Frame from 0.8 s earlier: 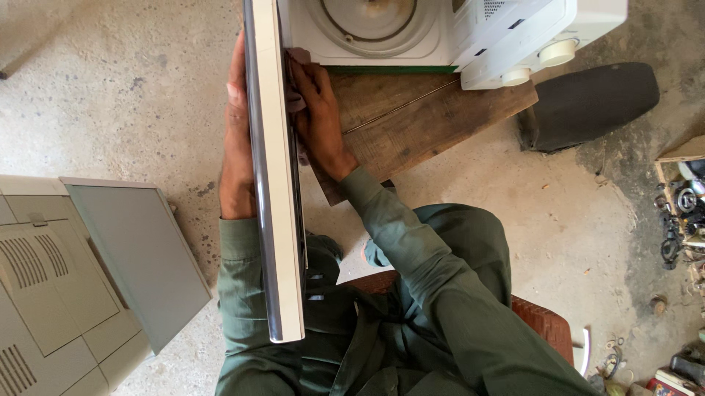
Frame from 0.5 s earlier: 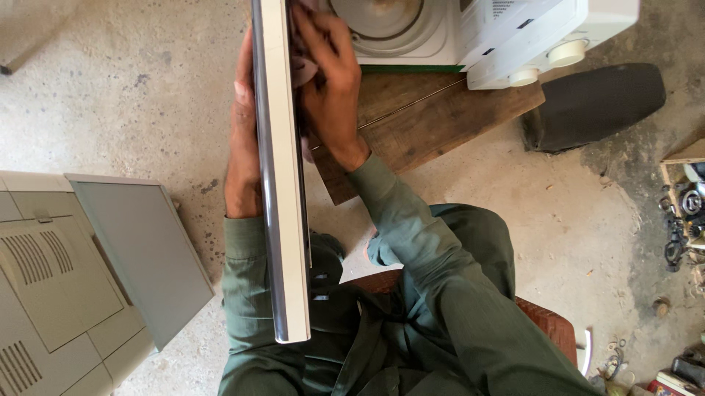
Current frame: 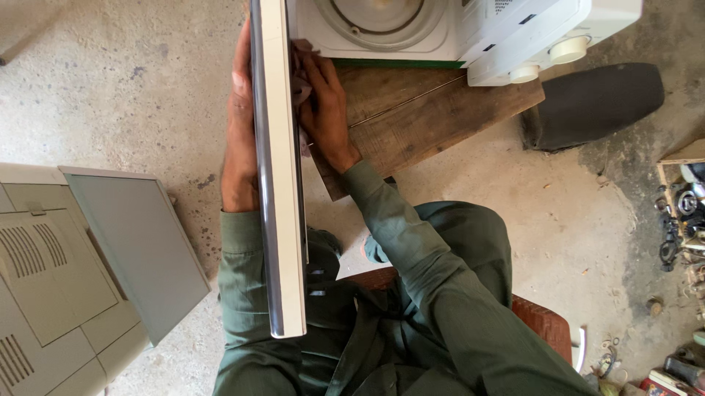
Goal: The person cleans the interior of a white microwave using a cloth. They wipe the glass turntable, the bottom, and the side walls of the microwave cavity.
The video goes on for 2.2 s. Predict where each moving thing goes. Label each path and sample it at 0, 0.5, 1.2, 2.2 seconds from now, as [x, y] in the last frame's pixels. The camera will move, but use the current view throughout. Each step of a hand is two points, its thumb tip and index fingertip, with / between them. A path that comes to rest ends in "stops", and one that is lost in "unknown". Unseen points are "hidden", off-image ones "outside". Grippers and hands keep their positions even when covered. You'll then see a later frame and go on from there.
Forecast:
mauve cleaning cloth: [301, 79] [309, 164] [310, 152] [309, 146]
left hand: [239, 94]/[249, 27] [240, 96]/[252, 40] stops
right hand: [303, 88]/[301, 45] [308, 166]/[300, 151] [306, 124]/[300, 93] [297, 122]/[290, 98]

